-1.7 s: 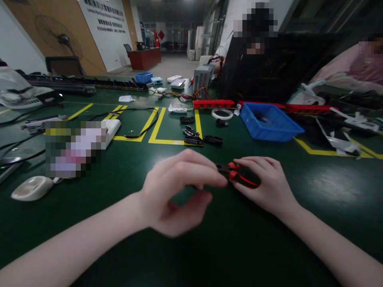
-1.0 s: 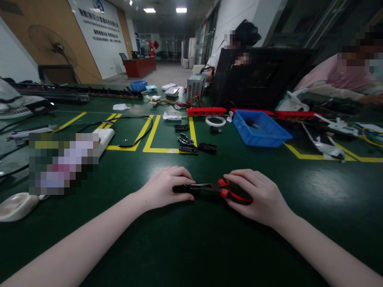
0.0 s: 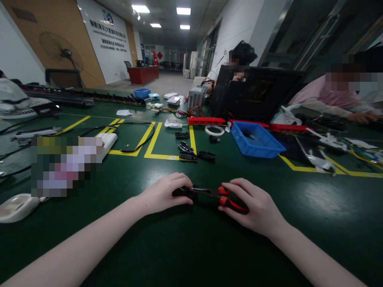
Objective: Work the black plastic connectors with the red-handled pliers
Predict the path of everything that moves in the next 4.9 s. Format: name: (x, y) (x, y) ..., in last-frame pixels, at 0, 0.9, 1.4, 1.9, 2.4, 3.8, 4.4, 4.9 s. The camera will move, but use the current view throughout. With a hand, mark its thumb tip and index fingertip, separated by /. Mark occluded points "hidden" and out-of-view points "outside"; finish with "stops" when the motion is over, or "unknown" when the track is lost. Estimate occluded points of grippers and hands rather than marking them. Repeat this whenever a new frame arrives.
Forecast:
left hand: (191, 201)/(193, 191) (192, 206)/(192, 189) (196, 207)/(182, 192) (195, 205)/(183, 192) (194, 206)/(185, 191) (194, 207)/(185, 195) (195, 206)/(193, 191) (193, 207)/(190, 192)

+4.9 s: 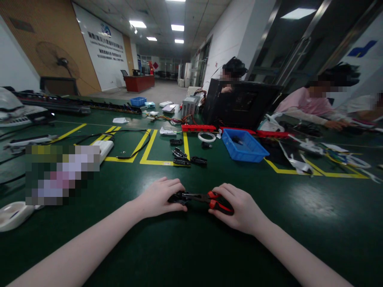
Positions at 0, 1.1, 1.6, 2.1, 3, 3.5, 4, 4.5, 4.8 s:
red-handled needle-nose pliers: (209, 199) (208, 200) (208, 199) (206, 199) (213, 192) (213, 191) (214, 186) (212, 196) (211, 196)
black plastic connector: (178, 198) (178, 198) (177, 198) (176, 197) (177, 194) (178, 191) (183, 190) (184, 192) (184, 194)
left hand: (186, 209)/(183, 195) (186, 210)/(188, 192) (186, 208)/(186, 194) (186, 208)/(185, 194) (181, 199)/(188, 192) (178, 196)/(187, 192) (185, 203)/(189, 193) stops
right hand: (212, 209)/(211, 194) (212, 210)/(211, 194) (211, 208)/(211, 193) (211, 208)/(209, 193) (217, 198)/(213, 182) (216, 199)/(212, 182) (217, 194)/(215, 176) (217, 202)/(211, 184) (217, 201)/(212, 186)

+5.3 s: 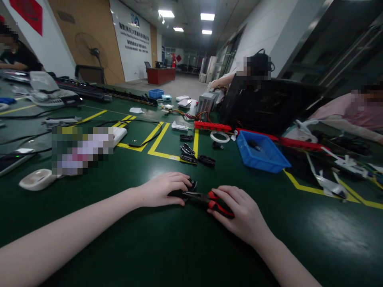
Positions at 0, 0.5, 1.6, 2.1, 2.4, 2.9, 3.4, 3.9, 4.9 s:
red-handled needle-nose pliers: (208, 200) (210, 196) (212, 189) (210, 191) (212, 188) (214, 183) (214, 183) (210, 188) (205, 196)
black plastic connector: (184, 191) (181, 189) (180, 187) (180, 190) (179, 191) (177, 190) (177, 188) (177, 189) (176, 192)
left hand: (183, 205)/(189, 195) (184, 203)/(188, 192) (183, 192)/(181, 193) (183, 194)/(182, 194) (183, 203)/(184, 192) (183, 203)/(188, 185) (182, 201)/(187, 182) (183, 202)/(186, 183) (181, 204)/(187, 188)
right hand: (213, 207)/(212, 190) (214, 203)/(213, 188) (217, 194)/(214, 181) (217, 195)/(211, 186) (215, 194)/(210, 183) (212, 190)/(221, 173) (216, 189)/(220, 174) (209, 197)/(216, 183) (205, 206)/(210, 191)

